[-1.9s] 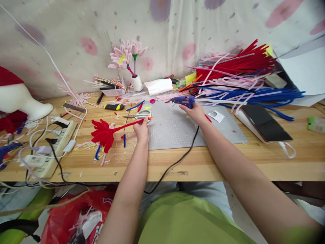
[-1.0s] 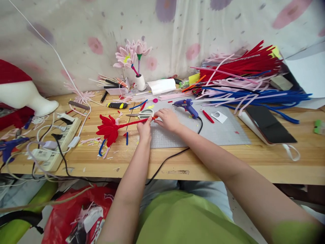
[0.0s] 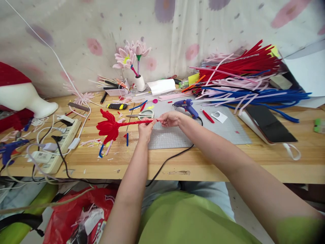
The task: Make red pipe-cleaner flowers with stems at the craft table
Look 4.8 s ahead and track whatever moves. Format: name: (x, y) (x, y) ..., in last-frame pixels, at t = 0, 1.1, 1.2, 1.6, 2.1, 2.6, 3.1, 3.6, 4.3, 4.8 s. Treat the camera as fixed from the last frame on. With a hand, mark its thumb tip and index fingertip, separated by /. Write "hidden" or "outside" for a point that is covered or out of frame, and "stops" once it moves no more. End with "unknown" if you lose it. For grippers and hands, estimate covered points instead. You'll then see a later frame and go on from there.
red pipe-cleaner flower: (113, 126) (115, 125) (115, 125) (117, 124) (116, 127) (114, 128) (114, 128) (104, 133) (104, 136) (115, 131)
white-handled scissors: (143, 115) (143, 115) (143, 115) (143, 115) (143, 115) (143, 115) (143, 115) (143, 115) (158, 108) (160, 118)
left hand: (157, 119)/(152, 121) (159, 121)/(154, 122) (159, 120)/(154, 121) (155, 115)/(150, 123) (155, 115)/(151, 121) (154, 115)/(151, 120) (154, 116)/(151, 122) (141, 115)/(138, 123) (138, 113)/(136, 119) (150, 113)/(146, 120)
right hand: (155, 120)/(159, 118) (158, 120)/(161, 120) (158, 120)/(161, 120) (158, 117)/(159, 120) (157, 117)/(160, 119) (157, 116)/(159, 119) (156, 117)/(159, 119) (147, 113)/(147, 111) (156, 115)/(160, 110) (157, 126)/(161, 117)

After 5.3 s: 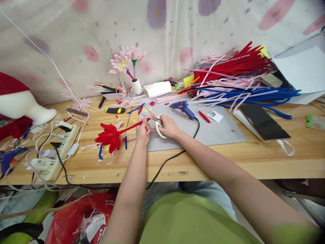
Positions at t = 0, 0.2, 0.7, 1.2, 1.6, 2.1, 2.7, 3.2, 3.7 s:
red pipe-cleaner flower: (114, 136) (114, 135) (115, 134) (111, 116) (145, 102) (147, 97) (144, 98) (145, 112) (145, 123)
white-handled scissors: (156, 121) (157, 121) (158, 120) (164, 123) (167, 128) stops
left hand: (147, 117)/(144, 123) (148, 117)/(144, 123) (149, 117)/(145, 122) (150, 120)/(149, 125) (150, 124)/(148, 124) (146, 128)/(144, 124) (148, 128)/(148, 128) (141, 121)/(144, 123) (141, 125)/(141, 125)
right hand: (154, 126)/(158, 122) (157, 125)/(159, 121) (158, 124)/(161, 121) (165, 123)/(167, 117) (160, 122)/(156, 120) (148, 115)/(148, 115) (144, 123)/(143, 119) (146, 122)/(144, 120) (157, 118)/(157, 120)

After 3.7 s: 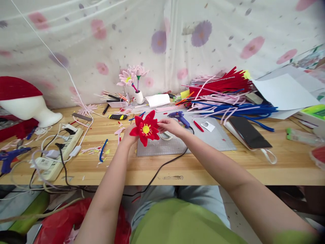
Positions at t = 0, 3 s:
red pipe-cleaner flower: (146, 129) (143, 122)

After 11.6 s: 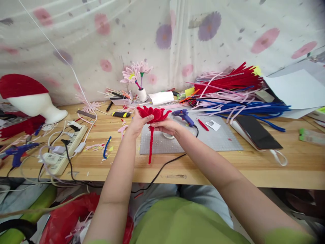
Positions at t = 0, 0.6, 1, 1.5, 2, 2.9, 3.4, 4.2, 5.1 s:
red pipe-cleaner flower: (152, 117) (151, 115) (151, 116) (152, 114) (153, 115) (145, 104) (146, 118) (164, 116) (161, 121)
left hand: (152, 115)/(141, 102) (157, 112)/(135, 106) (151, 109)/(141, 105) (157, 110)/(149, 106) (155, 106)/(148, 105) unknown
right hand: (152, 125)/(149, 119) (148, 128)/(152, 131) (152, 121)/(151, 117) (155, 99)/(153, 107) (157, 97)/(151, 105) (155, 126)/(154, 126) (157, 129)/(156, 129) (165, 122)/(169, 124) (165, 123)/(166, 125)

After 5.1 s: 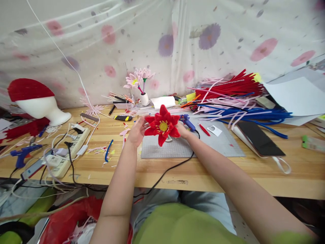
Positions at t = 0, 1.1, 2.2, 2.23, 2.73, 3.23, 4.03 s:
red pipe-cleaner flower: (163, 126) (101, 118) (79, 114) (78, 114) (78, 119) (82, 123) (132, 123)
left hand: (143, 116)/(150, 117) (126, 121)/(126, 121) (103, 126)/(96, 122) (103, 126)/(96, 122) (106, 122)/(99, 119) (110, 124)/(104, 121) (128, 127)/(126, 125)
right hand: (167, 128)/(168, 130) (155, 130)/(156, 123) (167, 132)/(166, 133) stops

